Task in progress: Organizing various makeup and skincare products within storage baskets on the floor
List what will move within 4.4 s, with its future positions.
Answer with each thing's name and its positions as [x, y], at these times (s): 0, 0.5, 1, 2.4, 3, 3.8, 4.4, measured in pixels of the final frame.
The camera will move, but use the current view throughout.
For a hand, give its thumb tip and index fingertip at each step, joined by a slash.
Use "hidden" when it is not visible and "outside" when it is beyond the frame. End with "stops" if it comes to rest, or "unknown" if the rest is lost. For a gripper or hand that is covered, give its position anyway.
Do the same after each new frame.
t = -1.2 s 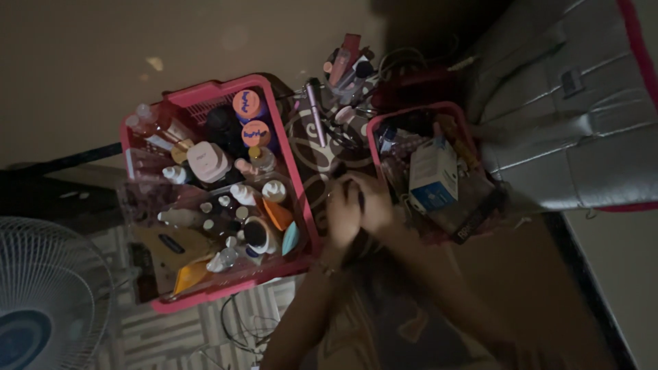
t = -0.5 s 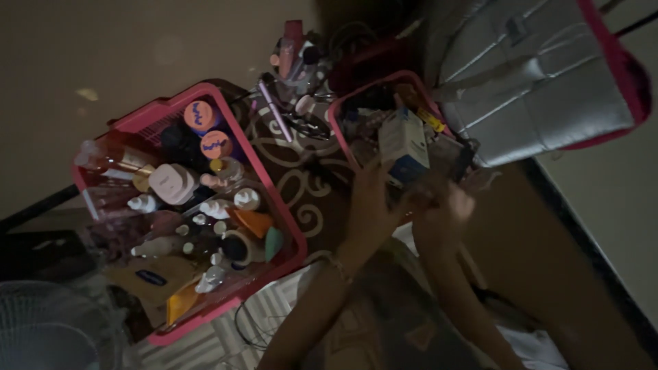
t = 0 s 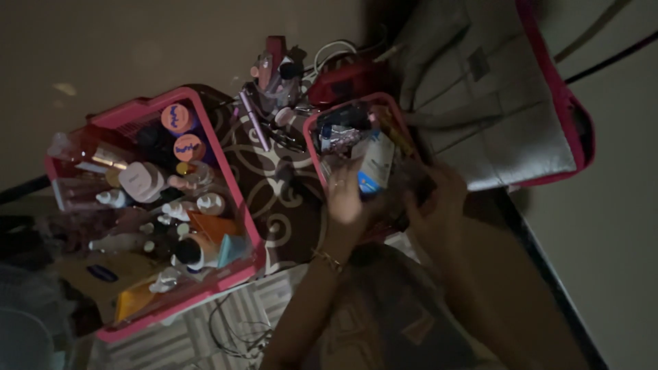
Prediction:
white and blue carton: [375, 162] [321, 190] [268, 211] [248, 217] stops
clear plastic pouch with dark label: [411, 185] [389, 196] [360, 198] [325, 190] [288, 219] [290, 221] [282, 218]
yellow tube: [400, 140] [400, 140] [400, 140] hidden [365, 157] hidden hidden
left hand: [384, 190]/[359, 159] [348, 229]/[298, 212] [302, 230]/[257, 232] [326, 213]/[311, 200] [290, 241]/[284, 229] [290, 233]/[285, 222] [282, 232]/[276, 219]
right hand: [407, 194]/[428, 165] [405, 180]/[407, 165] [333, 195]/[324, 188] [341, 216]/[336, 197] [359, 172]/[368, 148] [327, 197]/[344, 173] [335, 180]/[349, 156]

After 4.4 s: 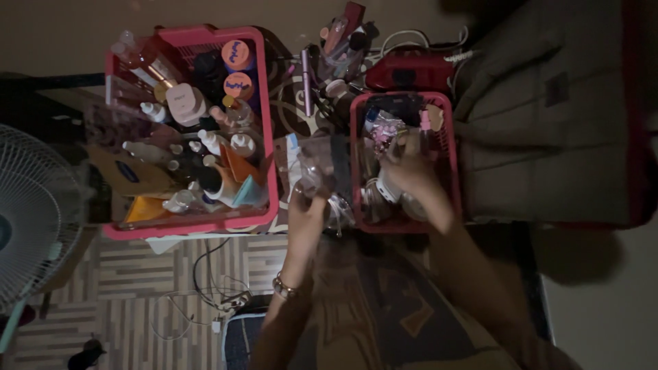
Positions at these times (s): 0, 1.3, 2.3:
clear plastic pouch with dark label: [324, 177] [296, 151] [339, 168]
flat white rectangular case: [391, 179] [388, 163] [394, 153]
left hand: [324, 187]/[319, 175] [295, 164]/[274, 147] [340, 176]/[327, 161]
right hand: [382, 158]/[403, 139] [322, 134]/[329, 124] [403, 171]/[412, 160]

